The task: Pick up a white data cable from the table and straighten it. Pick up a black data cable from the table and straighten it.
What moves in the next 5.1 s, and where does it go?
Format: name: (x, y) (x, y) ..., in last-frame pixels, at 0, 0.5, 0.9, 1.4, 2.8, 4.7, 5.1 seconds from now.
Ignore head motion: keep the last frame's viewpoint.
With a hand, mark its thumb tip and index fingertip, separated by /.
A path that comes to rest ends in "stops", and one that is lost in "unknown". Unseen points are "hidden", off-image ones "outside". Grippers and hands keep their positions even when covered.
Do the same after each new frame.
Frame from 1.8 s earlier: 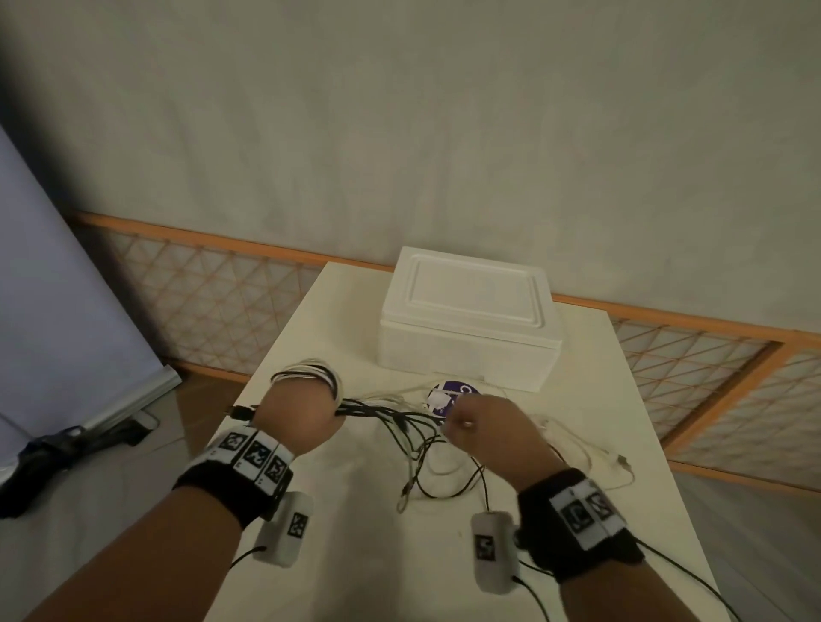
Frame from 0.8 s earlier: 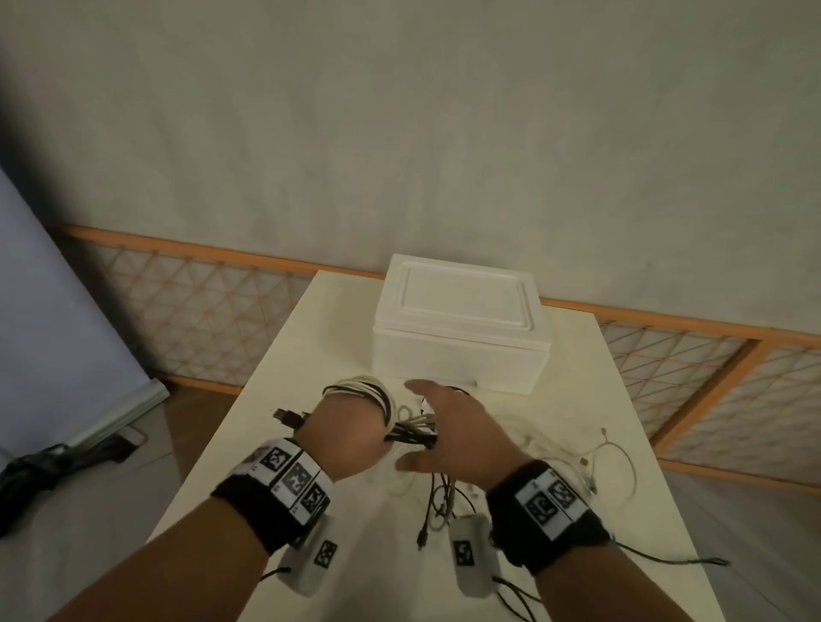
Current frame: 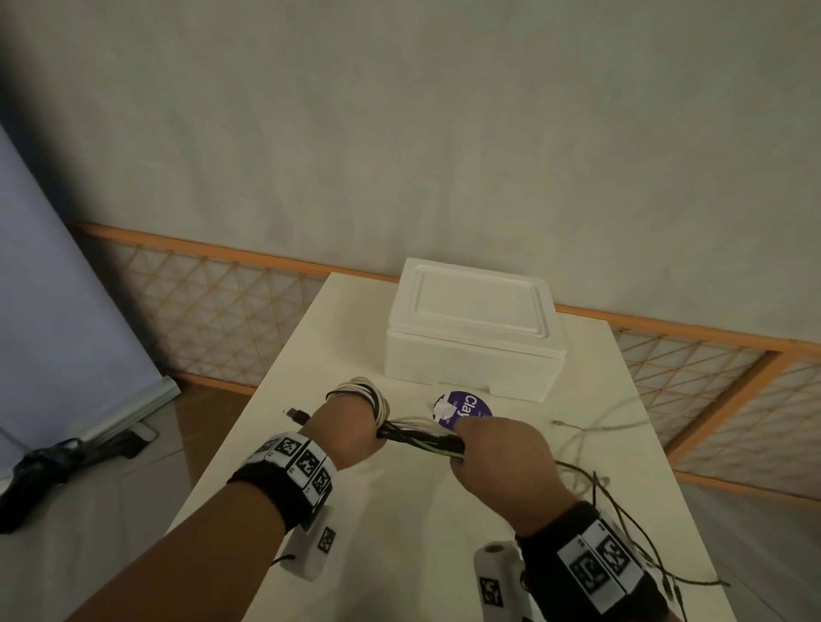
bundle of black and white data cables: (400, 432) (447, 450) (458, 443) (412, 426) (404, 436) (424, 383) (413, 381)
left hand: (381, 424)/(373, 426) (453, 492)/(431, 484) (469, 494)/(436, 491) (399, 428)/(385, 424) (382, 424)/(383, 419) (467, 393)/(480, 364) (450, 386)/(460, 365)
right hand: (458, 454)/(462, 443) (496, 416)/(495, 412) (469, 394)/(466, 393) (460, 439)/(441, 422) (411, 456)/(426, 462) unknown

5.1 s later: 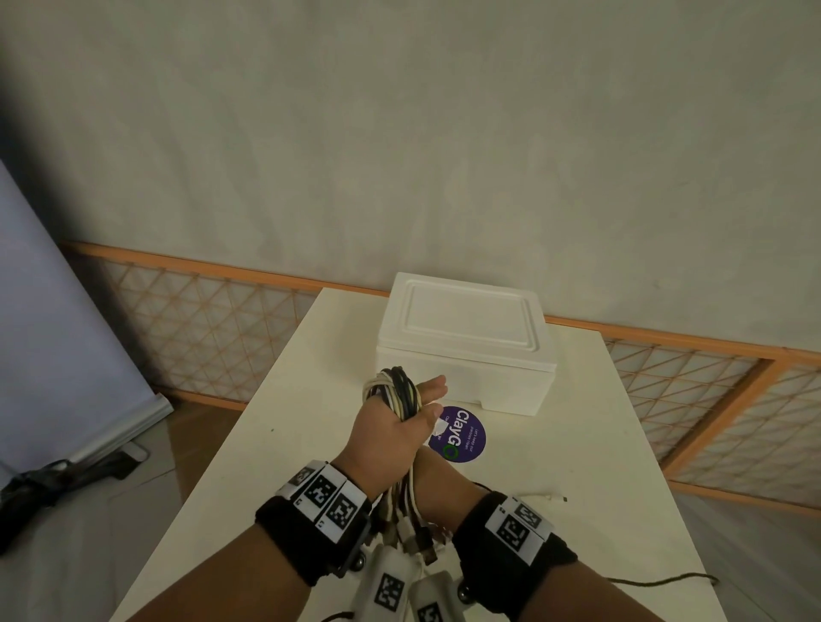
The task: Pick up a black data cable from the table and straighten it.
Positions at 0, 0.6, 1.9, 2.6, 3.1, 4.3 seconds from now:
bundle of black and white data cables: (398, 400) (385, 405) (334, 472) (336, 448) (347, 445) (331, 436)
left hand: (434, 405)/(444, 383) (423, 421)/(418, 389) (293, 476)/(302, 466) (333, 472)/(332, 464) (342, 457)/(350, 449) (320, 441)/(333, 436)
right hand: (380, 467)/(374, 457) (395, 483)/(404, 482) (527, 503)/(524, 497) (415, 518)/(422, 516) (438, 552)/(458, 464) (507, 530)/(503, 504)

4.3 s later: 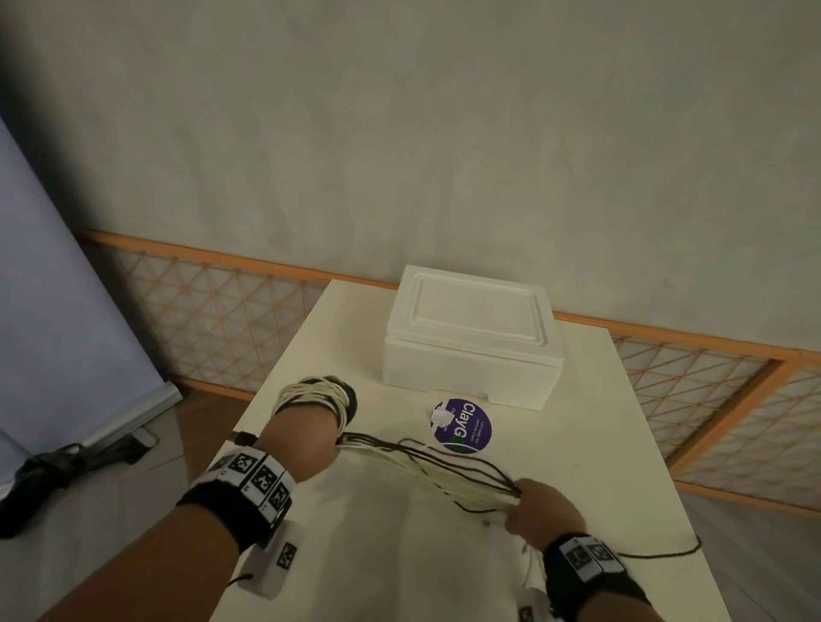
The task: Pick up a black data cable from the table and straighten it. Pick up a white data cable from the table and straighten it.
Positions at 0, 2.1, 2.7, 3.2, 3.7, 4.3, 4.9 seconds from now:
bundle of black and white data cables: (340, 423) hidden (393, 396) (403, 413) (410, 418) (384, 409) (372, 421)

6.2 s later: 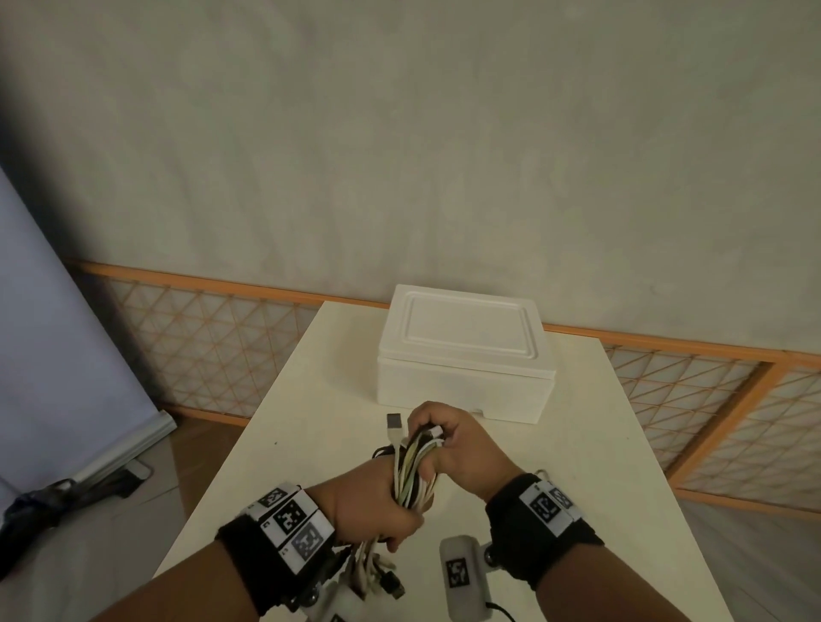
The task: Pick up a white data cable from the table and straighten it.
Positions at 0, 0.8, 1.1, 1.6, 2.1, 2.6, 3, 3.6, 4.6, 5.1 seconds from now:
bundle of black and white data cables: (409, 472) (382, 447) (382, 437) (373, 445) (384, 477) (392, 481) (375, 478) (395, 490) (381, 458) (353, 449)
left hand: (411, 512)/(407, 516) (413, 468)/(404, 471) (418, 448)/(411, 449) (401, 463)/(385, 471) (422, 486)/(417, 500) (425, 517)/(408, 516) (405, 506)/(399, 513) (397, 529)/(390, 522) (411, 475)/(402, 481) (370, 411)/(374, 420)
right hand: (405, 484)/(409, 441) (450, 439)/(446, 441) (410, 488)/(410, 490) (412, 533)/(412, 523) (407, 456)/(399, 450) (420, 434)/(408, 426) (417, 469)/(369, 443) (424, 459)/(392, 452) (420, 465)/(423, 447) (396, 491)/(392, 481)

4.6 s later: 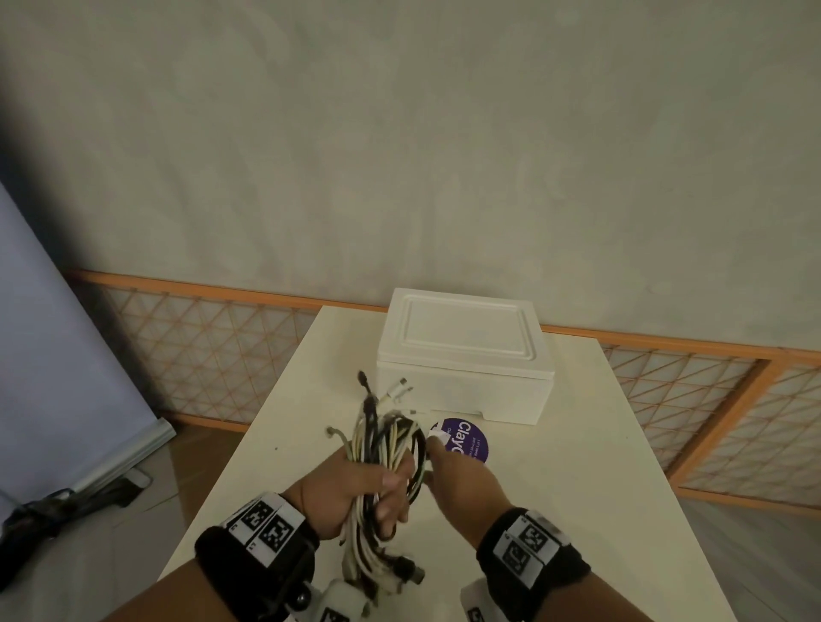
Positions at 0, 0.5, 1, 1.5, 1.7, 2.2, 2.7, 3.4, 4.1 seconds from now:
bundle of black and white data cables: (381, 462) (354, 453) (347, 453) (359, 446) (360, 442) (377, 430) (390, 444) (397, 450) (411, 465)
left hand: (412, 477)/(403, 483) (369, 414)/(374, 424) (348, 395)/(352, 408) (377, 398)/(376, 401) (373, 393)/(374, 399) (392, 406)/(394, 412) (411, 426)/(422, 433) (408, 429)/(421, 436) (398, 431)/(425, 461)
right hand: (420, 468)/(423, 449) (397, 494)/(392, 484) (395, 505)/(394, 520) (380, 483)/(373, 467) (374, 474)/(390, 455) (374, 488)/(405, 398) (406, 388)/(394, 437) (418, 372)/(389, 445) (413, 385)/(422, 433)

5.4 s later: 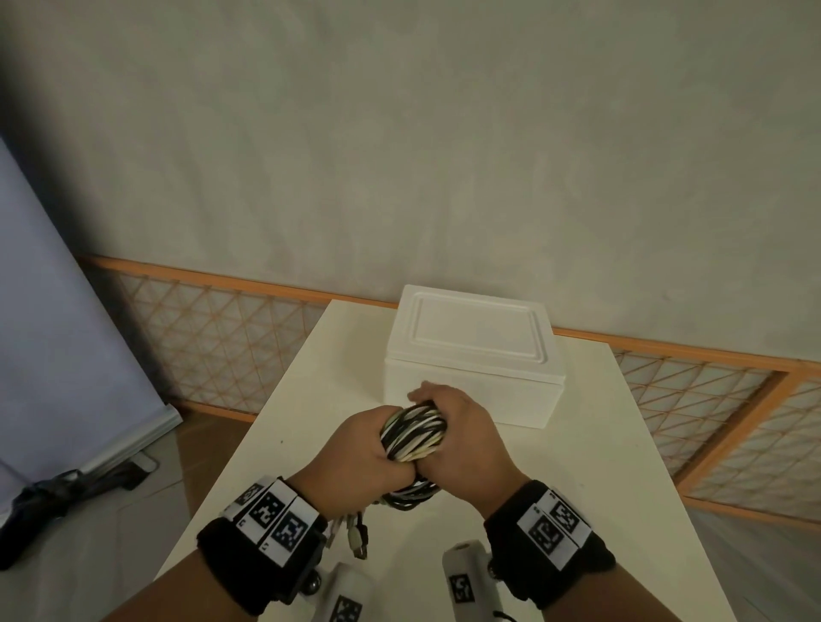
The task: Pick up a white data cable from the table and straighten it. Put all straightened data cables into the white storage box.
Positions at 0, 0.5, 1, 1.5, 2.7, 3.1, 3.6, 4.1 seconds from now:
bundle of black and white data cables: (410, 451) (414, 464) (399, 451) (382, 442) (379, 459) (414, 457) (441, 369) (436, 418)
left hand: (413, 462)/(419, 441) (420, 468)/(425, 428) (401, 449)/(401, 421) (384, 436)/(387, 413) (377, 454)/(381, 432) (411, 452)/(422, 429) (420, 423)/(402, 393) (396, 467)/(407, 452)
right hand: (404, 447)/(405, 405) (421, 444)/(426, 442) (397, 438)/(402, 424) (379, 440)/(370, 404) (422, 420)/(434, 386) (420, 457)/(417, 422) (454, 356)/(454, 342) (431, 400)/(420, 386)

